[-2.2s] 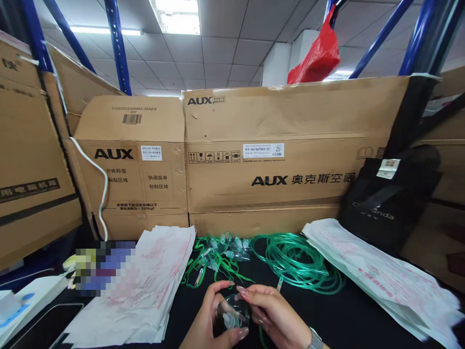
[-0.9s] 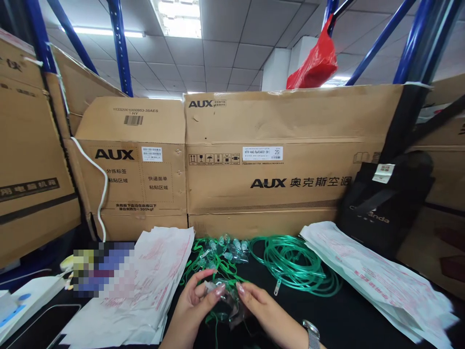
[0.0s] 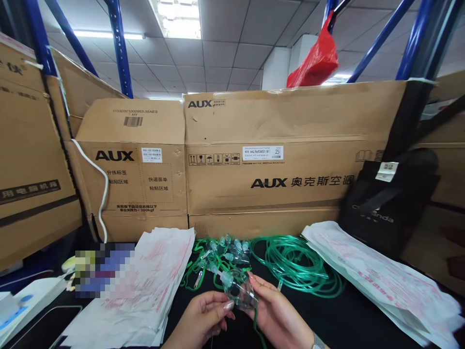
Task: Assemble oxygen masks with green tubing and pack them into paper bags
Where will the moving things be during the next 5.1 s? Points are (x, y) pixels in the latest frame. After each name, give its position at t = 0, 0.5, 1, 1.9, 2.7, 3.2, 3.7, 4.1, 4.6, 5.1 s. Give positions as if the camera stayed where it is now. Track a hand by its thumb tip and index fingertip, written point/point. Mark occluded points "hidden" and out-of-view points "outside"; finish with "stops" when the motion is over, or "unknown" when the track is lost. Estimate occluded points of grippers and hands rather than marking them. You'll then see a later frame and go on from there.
clear oxygen mask with green strap: (240, 291) (241, 290) (240, 283) (231, 299) (223, 309) (222, 304) (244, 325) (240, 337) (213, 276) (209, 275)
coil of green tubing: hidden hidden hidden hidden (281, 256) (285, 258) (269, 241) (246, 278) (230, 264) (226, 275)
left hand: (232, 302)/(231, 304) (224, 293)/(220, 305) (219, 284)/(221, 294) (222, 290)/(225, 299) (216, 286)/(219, 285) (215, 284)/(217, 289) (228, 305)/(234, 311) (228, 314)/(228, 326) (203, 279)/(206, 268) (203, 277)/(207, 269)
right hand: (249, 279)/(247, 279) (247, 281)/(246, 275) (250, 275)/(249, 272) (241, 280)/(237, 292) (288, 247)/(288, 252) (296, 239)/(300, 249) (301, 237)/(312, 248) (278, 254)/(289, 267) (253, 272)/(248, 280) (242, 293)/(240, 303)

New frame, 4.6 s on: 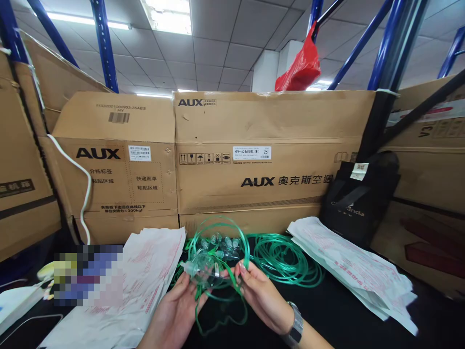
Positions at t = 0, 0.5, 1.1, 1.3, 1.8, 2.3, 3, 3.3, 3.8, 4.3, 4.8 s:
clear oxygen mask with green strap: (204, 272) (200, 272) (228, 339) (237, 335) (239, 333) (209, 324) (204, 331) (200, 326) (210, 313) (211, 316) (204, 310)
coil of green tubing: (220, 260) (217, 271) (234, 255) (227, 274) (232, 275) (300, 287) (293, 322) (294, 320) (290, 321) (290, 323) (296, 297)
left hand: (194, 276)/(197, 266) (194, 274)/(198, 266) (222, 339)/outside (230, 331)/(230, 341) (230, 317)/(227, 335) (213, 282)/(211, 294) (215, 288)/(207, 310) (215, 286)/(211, 303) (225, 324)/(223, 305) (225, 325)/(222, 308) (217, 290)/(219, 286)
right hand: (242, 266)/(237, 274) (231, 287)/(230, 296) (244, 264)/(245, 276) (239, 279)/(242, 291) (243, 272)/(239, 274) (235, 295)/(244, 298) (227, 308)/(231, 308) (227, 306)/(232, 306) (233, 304)/(237, 308) (232, 308)/(237, 311) (231, 287)/(236, 295)

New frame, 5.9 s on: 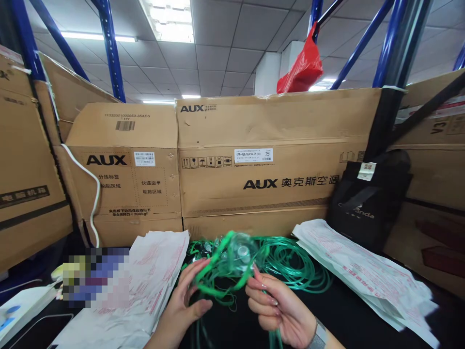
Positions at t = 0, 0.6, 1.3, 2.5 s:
clear oxygen mask with green strap: (232, 258) (213, 290) (221, 281) (207, 303)
coil of green tubing: (258, 305) (235, 323) (247, 322) (224, 335)
white paper bag with clear film side: hidden hidden (161, 269) (165, 304)
left hand: (205, 292)/(208, 264) (199, 268)/(222, 278) (134, 307)/(160, 296) (166, 307)/(162, 322)
right hand: (253, 272)/(261, 290) (234, 294)/(230, 280) (239, 288)/(237, 297) (228, 310)/(244, 317)

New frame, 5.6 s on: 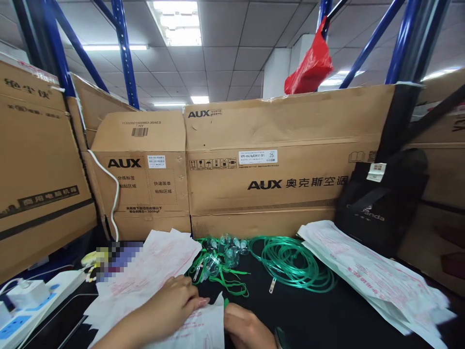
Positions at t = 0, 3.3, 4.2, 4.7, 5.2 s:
white paper bag with clear film side: (198, 328) (257, 299) (242, 308) (235, 304) (244, 318)
left hand: (205, 296)/(200, 309) (240, 276)/(238, 285) (231, 278)/(221, 288) (218, 277)/(210, 291) (232, 309)/(222, 311)

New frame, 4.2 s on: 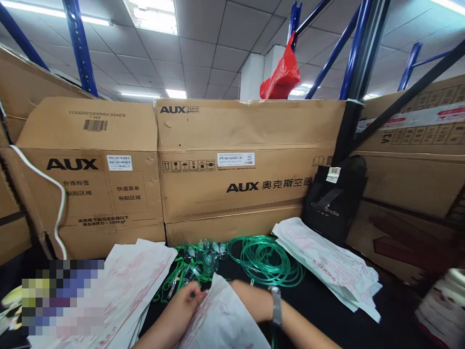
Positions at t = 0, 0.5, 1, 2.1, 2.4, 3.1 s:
clear oxygen mask with green strap: hidden hidden hidden (172, 289) (203, 317) hidden
coil of green tubing: hidden (238, 286) hidden (141, 247) (220, 280) (220, 321)
white paper bag with clear film side: (222, 322) (214, 319) (223, 333) (172, 281) (213, 284) (216, 327)
left hand: (210, 290)/(199, 303) (196, 293)/(187, 309) (211, 324)/(200, 329) (155, 293)/(154, 298) (180, 301)/(180, 283) (200, 296)/(216, 301)

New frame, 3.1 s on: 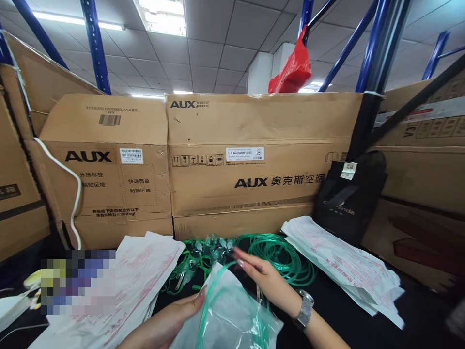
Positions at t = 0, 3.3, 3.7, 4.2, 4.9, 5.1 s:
coil of green tubing: (231, 312) (206, 333) (217, 332) outside (221, 330) (223, 326)
white paper bag with clear film side: (227, 318) (211, 321) (224, 320) (231, 327) (223, 322) (226, 320)
left hand: (210, 286)/(226, 293) (208, 287)/(199, 304) (211, 290)/(202, 308) (218, 293)/(207, 312) (209, 281)/(201, 301) (213, 285)/(207, 305)
right hand: (241, 262)/(235, 244) (218, 308)/(212, 329) (230, 316)/(223, 323) (239, 348)/(233, 348) (233, 295)/(232, 311) (233, 301)/(234, 320)

